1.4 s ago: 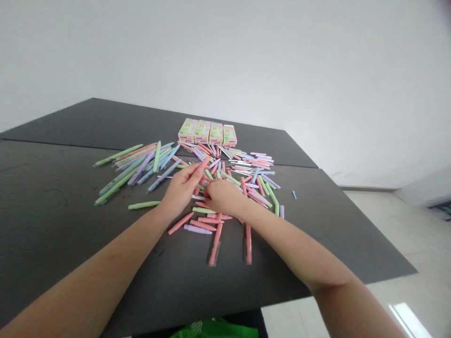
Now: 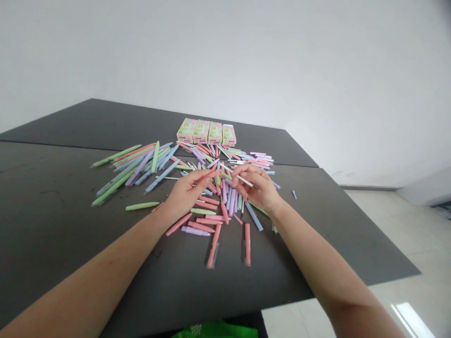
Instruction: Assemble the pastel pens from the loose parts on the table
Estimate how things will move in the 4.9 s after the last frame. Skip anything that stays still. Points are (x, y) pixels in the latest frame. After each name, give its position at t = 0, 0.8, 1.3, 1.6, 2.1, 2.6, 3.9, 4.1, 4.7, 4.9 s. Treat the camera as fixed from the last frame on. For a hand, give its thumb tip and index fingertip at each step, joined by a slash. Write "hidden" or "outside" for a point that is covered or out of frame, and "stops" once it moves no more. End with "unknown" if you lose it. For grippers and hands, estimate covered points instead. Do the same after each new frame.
pink pen barrel: (210, 176) (214, 177) (216, 179) (216, 180) (218, 181) (211, 175) (211, 172) (211, 172) (213, 176) (213, 176)
white ink refill: (238, 177) (235, 172) (235, 172) (233, 174) (232, 176) (225, 168) (216, 163) (216, 163) (227, 171) (228, 171)
pink pen tip section: (224, 212) (224, 212) (224, 212) (224, 212) (224, 212) (226, 215) (238, 187) (238, 189) (258, 162) (259, 162)
left hand: (213, 179)/(219, 172) (214, 181)/(221, 174) (217, 183)/(222, 182) (217, 183)/(223, 181) (216, 185)/(223, 184) (212, 178)/(219, 175) (211, 177)/(216, 170) (211, 177)/(217, 171) (214, 181)/(218, 175) (215, 181)/(219, 176)
right hand: (241, 175)/(234, 173) (236, 170)/(229, 173) (231, 174)/(223, 175) (233, 175)/(230, 169) (228, 177)/(229, 176) (219, 207)/(233, 214) (233, 192)/(237, 193) (235, 193)/(235, 193) (258, 161)/(258, 161) (257, 162)/(255, 161)

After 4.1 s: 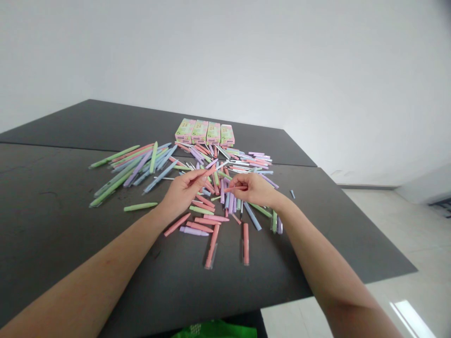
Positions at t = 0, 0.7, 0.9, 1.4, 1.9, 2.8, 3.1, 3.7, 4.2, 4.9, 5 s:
pink pen barrel: (209, 172) (211, 177) (211, 177) (211, 177) (212, 179) (218, 180) stops
white ink refill: (214, 163) (225, 171) (225, 171) (225, 172) (226, 175) hidden hidden hidden hidden hidden hidden
pink pen tip section: (236, 189) (255, 162) (256, 162) (257, 162) (249, 167) (240, 175) (241, 176) (243, 171) (241, 176) stops
left hand: (209, 177)/(215, 171) (212, 181)/(216, 175) (213, 181)/(217, 176) (212, 182)/(216, 176) (213, 183)/(217, 179) (212, 185)/(218, 184) (212, 186)/(218, 184) (211, 184)/(219, 176) (212, 186)/(218, 180) stops
right hand: (233, 193)/(233, 193) (256, 161)/(255, 161) (255, 162)/(253, 161) (257, 162)/(256, 161) (247, 169)/(245, 166) (234, 180)/(233, 176) (234, 181)/(233, 178) (237, 177)/(236, 172) (235, 181)/(235, 178) (233, 183)/(231, 180) (232, 181)/(230, 181)

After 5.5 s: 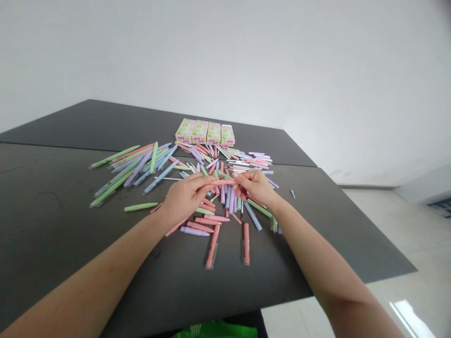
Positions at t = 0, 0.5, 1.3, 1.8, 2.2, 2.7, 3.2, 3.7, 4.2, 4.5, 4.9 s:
pink pen barrel: (219, 182) (217, 180) (218, 180) (217, 180) (218, 180) (216, 180) (216, 180) (214, 172) (149, 157) (160, 160) (160, 166)
pink pen tip section: (238, 181) (237, 178) (238, 179) (237, 179) (238, 179) (235, 178) (234, 180) (233, 167) (161, 150) (170, 151) (173, 157)
left hand: (210, 185)/(217, 183) (208, 184)/(214, 180) (208, 184)/(215, 181) (208, 184)/(215, 181) (206, 183)/(214, 181) (208, 183)/(214, 182) (206, 182)/(212, 180) (202, 179)/(209, 172) (149, 162)/(150, 154) (147, 166)/(144, 152) (158, 167)/(166, 157)
right hand: (234, 176)/(235, 191) (237, 180)/(237, 183) (237, 178)/(236, 188) (235, 185)/(235, 179) (235, 177)/(236, 188) (233, 182)/(231, 176) (230, 180)/(230, 182) (235, 172)/(233, 168) (230, 177)/(229, 177) (229, 181)/(228, 179) (227, 184)/(224, 184)

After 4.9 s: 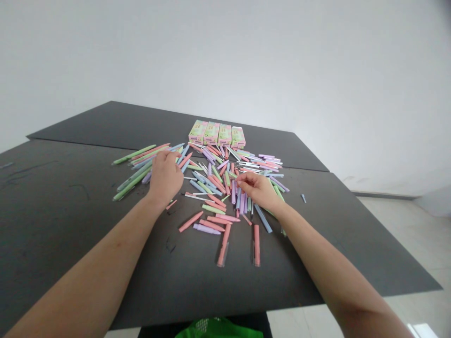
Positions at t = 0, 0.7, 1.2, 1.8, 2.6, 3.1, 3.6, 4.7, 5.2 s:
pink pen barrel: (217, 183) (217, 183) (220, 175) (216, 168) (225, 157) (206, 169) (207, 172) (206, 172) (214, 176)
small pink clicker button: hidden hidden (201, 176) (208, 171) (208, 180) (213, 175) (213, 181) hidden hidden
thin pink pen plunger: (247, 220) (247, 220) (247, 220) (247, 220) (247, 220) (247, 220) (247, 220) (247, 218) (244, 197)
left hand: (175, 166)/(182, 156) (199, 180)/(207, 176) (199, 178)/(206, 175) (214, 173)/(213, 179) (210, 181)/(210, 180) (214, 166)/(213, 168) (212, 166)/(208, 172) (212, 167)/(208, 175) (220, 174)/(218, 180)
right hand: (239, 184)/(236, 184) (222, 185)/(223, 185) (227, 179)/(226, 185) (219, 175)/(219, 180) (229, 166)/(228, 169) (215, 180)/(216, 185) (219, 186)/(214, 186) (253, 216)/(252, 218) (246, 203)/(245, 203)

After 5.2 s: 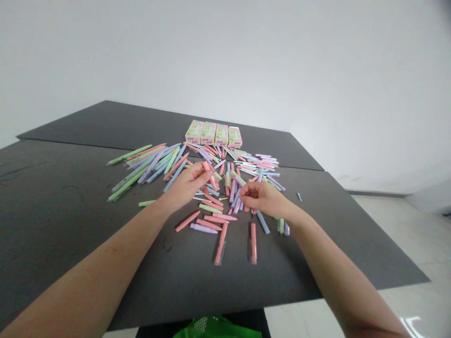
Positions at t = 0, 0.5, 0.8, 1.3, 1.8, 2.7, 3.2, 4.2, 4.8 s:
pink pen barrel: (210, 175) (213, 182) (214, 180) (210, 179) (212, 180) (218, 180) (218, 184) stops
thin pink pen plunger: (240, 195) (225, 177) (224, 182) (220, 183) (221, 182) (233, 175) (229, 182) hidden hidden
left hand: (216, 172)/(214, 179) (222, 179)/(217, 186) (225, 185)/(219, 187) (221, 184)/(215, 189) (221, 185)/(213, 190) (222, 186)/(227, 182) (223, 189)/(228, 183) (224, 190)/(228, 191) (224, 190)/(226, 193)
right hand: (243, 202)/(242, 202) (228, 178)/(229, 176) (227, 184)/(227, 183) (228, 187)/(223, 180) (226, 184)/(219, 181) (236, 174)/(233, 175) (229, 182)/(225, 181) stops

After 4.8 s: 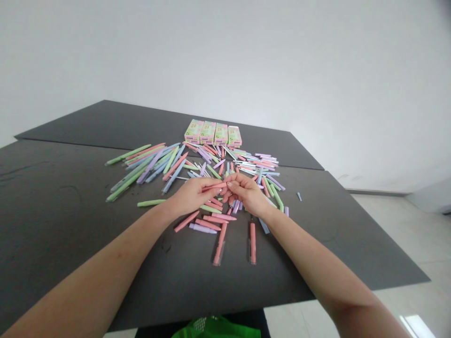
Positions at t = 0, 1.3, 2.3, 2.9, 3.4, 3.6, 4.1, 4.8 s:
pink pen barrel: (217, 186) (208, 170) (216, 179) (216, 181) (218, 182) (217, 181) (203, 170) (162, 164)
white ink refill: hidden (251, 205) (246, 163) (234, 171) (229, 174) (227, 177) (210, 161) (157, 153)
left hand: (222, 190)/(225, 193) (215, 173)/(215, 179) (221, 184)/(222, 184) (222, 185)/(226, 184) (223, 187)/(228, 186) (223, 186)/(227, 187) (214, 173)/(215, 178) (167, 165)/(175, 170)
right hand: (227, 184)/(225, 184) (255, 208)/(251, 212) (255, 156)/(257, 156) (242, 168)/(237, 169) (230, 176)/(230, 179) (232, 172)/(229, 172) (225, 159)/(219, 161) (186, 189)/(179, 191)

